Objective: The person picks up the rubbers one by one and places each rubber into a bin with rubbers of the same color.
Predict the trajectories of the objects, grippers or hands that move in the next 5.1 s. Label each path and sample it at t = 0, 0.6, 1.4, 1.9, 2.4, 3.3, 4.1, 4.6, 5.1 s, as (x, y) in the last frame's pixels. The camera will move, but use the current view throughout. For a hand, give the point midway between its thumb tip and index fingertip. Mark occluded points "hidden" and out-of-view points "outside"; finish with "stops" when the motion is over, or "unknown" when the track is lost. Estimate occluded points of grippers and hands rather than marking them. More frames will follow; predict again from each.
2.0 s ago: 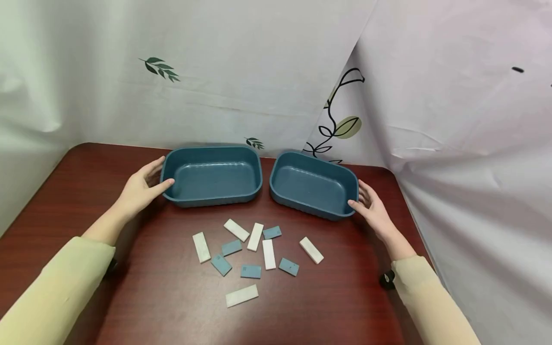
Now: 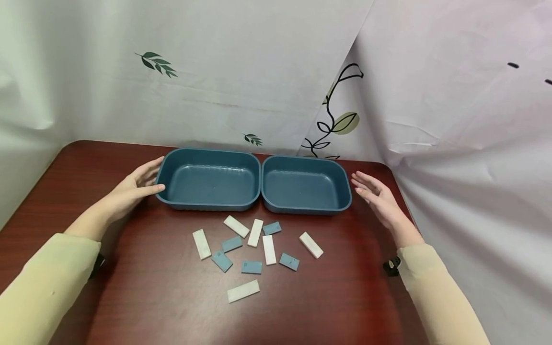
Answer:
white rectangular rubber: (311, 245) (311, 245) (311, 245) (311, 245) (310, 244) (310, 244) (309, 245) (298, 230) (277, 208)
right hand: (354, 180) (358, 193) (320, 228) (311, 240) (309, 243) (308, 245) (306, 245) (295, 230) (274, 208)

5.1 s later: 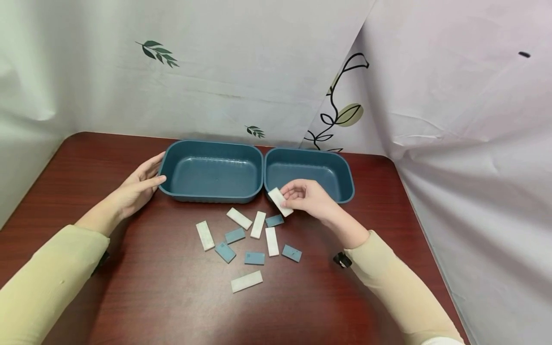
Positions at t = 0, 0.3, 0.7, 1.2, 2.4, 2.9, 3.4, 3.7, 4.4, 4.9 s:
white rectangular rubber: (280, 201) (269, 192) (247, 180) (224, 172) (193, 172) (189, 171) (189, 174) stops
right hand: (277, 201) (265, 190) (242, 178) (220, 169) (187, 170) (183, 168) (182, 173) stops

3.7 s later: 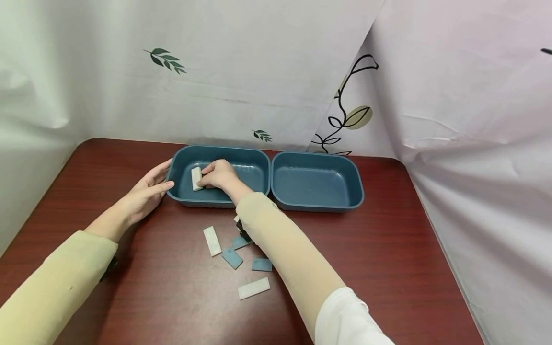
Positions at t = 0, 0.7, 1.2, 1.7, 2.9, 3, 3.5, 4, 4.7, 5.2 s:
right hand: (191, 179) (191, 181) (190, 180) (189, 178) (185, 177) (186, 176) (190, 169) (212, 173) (261, 200) (275, 222)

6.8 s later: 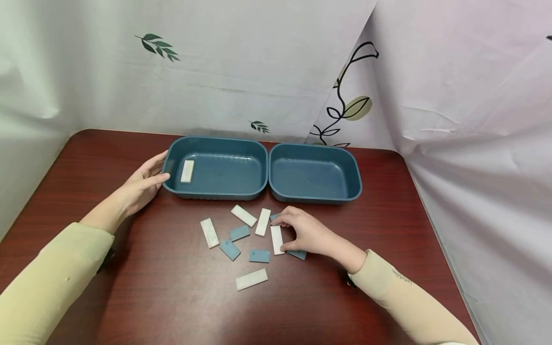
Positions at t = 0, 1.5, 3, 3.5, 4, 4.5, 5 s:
white rectangular rubber: (278, 240) (277, 244) (271, 224) (258, 197) (243, 182) (233, 173) (222, 170)
right hand: (272, 240) (272, 239) (265, 214) (252, 185) (238, 170) (227, 162) (217, 159)

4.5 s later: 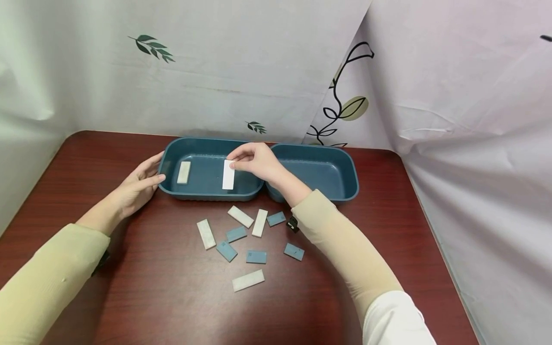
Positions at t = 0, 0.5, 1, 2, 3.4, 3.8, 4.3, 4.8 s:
white rectangular rubber: (229, 174) (218, 171) (207, 170) (200, 169) stops
right hand: (223, 163) (213, 160) (202, 158) (194, 158) (194, 165) (193, 167) (190, 171) (189, 172)

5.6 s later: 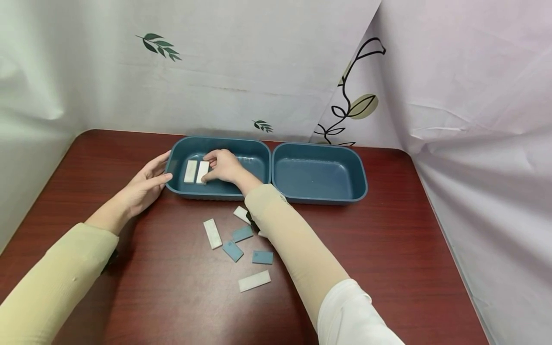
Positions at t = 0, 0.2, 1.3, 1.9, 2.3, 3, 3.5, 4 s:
right hand: (195, 168) (195, 164) (204, 165) (234, 187) (247, 208) (246, 250) (242, 274) (241, 286)

